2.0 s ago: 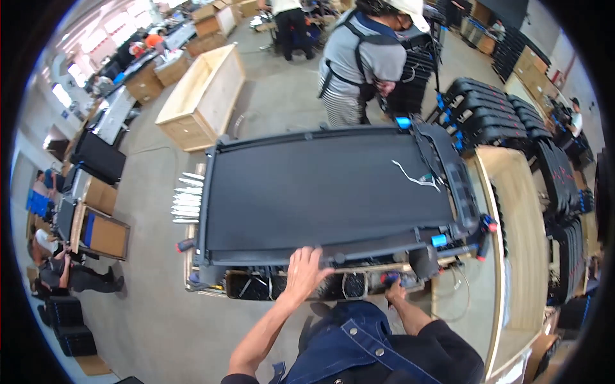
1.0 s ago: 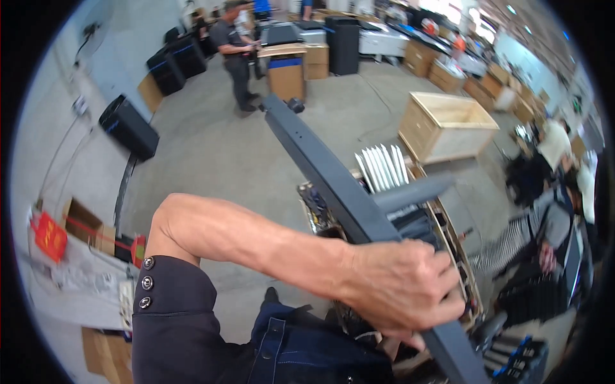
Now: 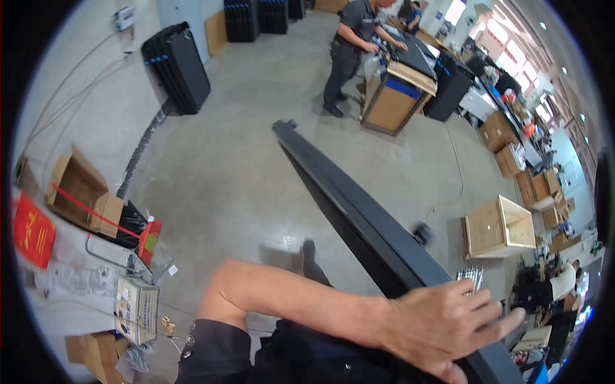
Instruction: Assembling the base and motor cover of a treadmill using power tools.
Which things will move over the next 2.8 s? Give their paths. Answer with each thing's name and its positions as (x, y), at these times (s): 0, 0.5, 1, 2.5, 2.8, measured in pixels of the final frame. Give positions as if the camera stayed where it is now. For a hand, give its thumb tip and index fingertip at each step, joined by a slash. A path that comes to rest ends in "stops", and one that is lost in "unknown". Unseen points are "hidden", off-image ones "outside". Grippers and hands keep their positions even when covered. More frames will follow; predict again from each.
assembled black folding treadmill: (404, 264) (367, 214) (308, 143) (197, 92) (197, 92)
left hand: (455, 372)/(506, 318) (286, 111)/(293, 117) (220, 89)/(227, 90) (183, 69)/(184, 71) (201, 103)/(200, 106)
right hand: (433, 319)/(423, 307) (421, 213)/(409, 200) (334, 58)/(322, 61) (227, 62)/(229, 65) (260, 85)/(262, 88)

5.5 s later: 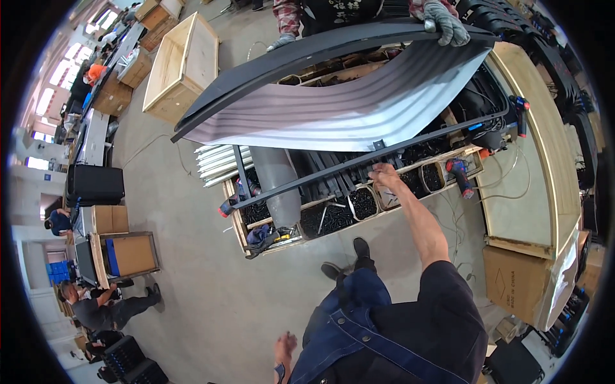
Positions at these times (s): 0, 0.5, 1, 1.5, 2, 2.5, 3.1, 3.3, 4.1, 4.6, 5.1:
treadmill deck with black belt: (332, 86) (332, 86) (332, 86) (332, 86) (332, 86) (332, 64) (338, 77) (341, 82) (334, 99) (339, 111) (341, 105)
black metal crossbar: hidden (382, 236) (415, 204) (414, 159) (387, 105) (352, 92) (353, 114) (359, 125) hidden hidden hidden
left hand: (290, 335)/(292, 334) (356, 213)/(366, 210) (352, 152)/(362, 148) (345, 114)/(354, 111) (292, 64)/(309, 69) (276, 54)/(292, 55) (307, 84)/(315, 89) (317, 101)/(328, 107) (315, 136)/(329, 140) (284, 173)/(289, 177) (294, 178)/(297, 191)
right hand: (370, 175)/(374, 167) (424, 293)/(423, 284) (453, 259)/(450, 254) (461, 211)/(459, 203) (413, 135)/(403, 125) (358, 114)/(355, 100) (356, 117)/(352, 104) (355, 119)/(351, 113) (476, 85)/(471, 86) (484, 104)/(485, 118) (482, 109)/(482, 119)

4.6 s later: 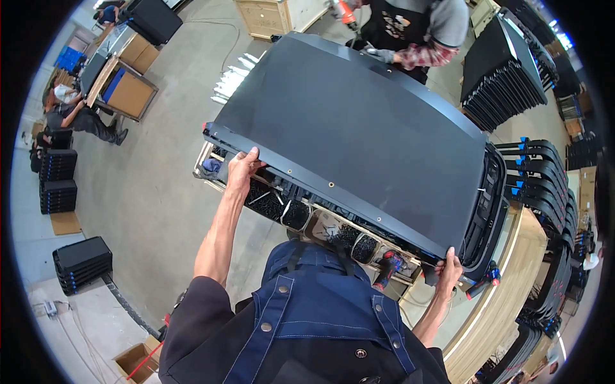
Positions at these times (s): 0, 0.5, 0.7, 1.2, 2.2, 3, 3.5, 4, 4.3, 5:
treadmill deck with black belt: (351, 139) (356, 136) (356, 136) (363, 136) (354, 137) stops
black pneumatic screwdriver with hose: hidden hidden hidden hidden (456, 286) (444, 284) (462, 356) (424, 317) (383, 258) (389, 246)
left hand: (255, 148)/(258, 153) (257, 158)/(256, 167) (249, 150)/(260, 160) (249, 136)/(261, 148) (279, 239)/(272, 246) (278, 254)/(273, 259) (276, 210)/(271, 204) (271, 211)/(271, 212) (298, 233)/(305, 229) (334, 247)/(333, 242)
right hand: (454, 248)/(445, 258) (450, 249)/(444, 255) (451, 249)/(446, 254) (454, 242)/(445, 249) (438, 290)/(442, 290) (440, 281)/(441, 282) (475, 358)/(472, 347) (436, 322)/(462, 297) (396, 254)/(409, 225) (410, 237)/(415, 224)

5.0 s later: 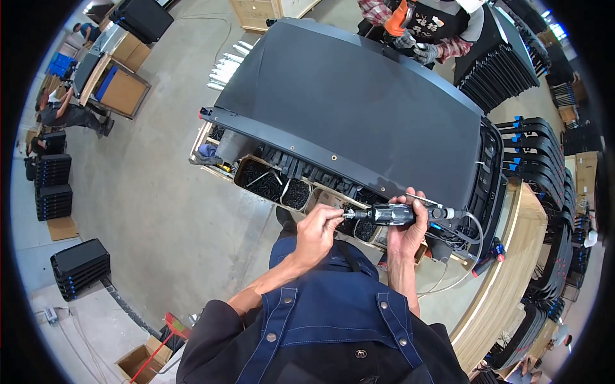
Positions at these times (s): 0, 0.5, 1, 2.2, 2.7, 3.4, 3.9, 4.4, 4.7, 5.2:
black pneumatic screwdriver with hose: (396, 214) (383, 166) (362, 137) (348, 141) (348, 141) (348, 141) (348, 141) (352, 139) (339, 143) (330, 136)
silver L-shaped socket wrench: (260, 179) (260, 179) (260, 179) (272, 182) (266, 237) (292, 221) (308, 222) (316, 208) (322, 198) (326, 198)
left hand: (339, 217)/(338, 211) (340, 162)/(347, 168) (330, 165)/(337, 180) (265, 188)/(265, 178) (274, 228)/(284, 220) (307, 218)/(307, 215) (324, 225)/(319, 218) (329, 178)/(331, 182) (346, 171)/(344, 173) (344, 170)/(341, 171)
right hand: (417, 202)/(420, 191) (367, 158)/(389, 141) (340, 141)/(348, 119) (299, 204)/(299, 199) (301, 205)/(303, 202) (321, 214)/(315, 210) (332, 220)/(329, 216) (334, 157)/(352, 113) (327, 158)/(349, 127) (326, 149)/(342, 123)

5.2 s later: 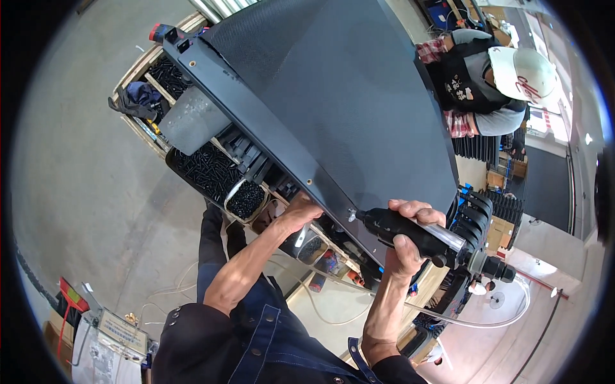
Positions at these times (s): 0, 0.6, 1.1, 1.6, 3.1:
black pneumatic screwdriver with hose: (418, 238) (411, 230) (413, 238) (426, 245) (363, 287)
silver L-shaped socket wrench: (304, 233) (306, 230) (284, 212) (266, 196) hidden
left hand: (332, 202)/(327, 201) (335, 199)/(339, 194) (316, 185)/(326, 189) (264, 176)/(261, 179) (311, 182)/(302, 187)
right hand: (395, 240)/(422, 214) (397, 239)/(422, 214) (395, 245)/(425, 202) (404, 227)/(427, 212) (358, 284)/(360, 284)

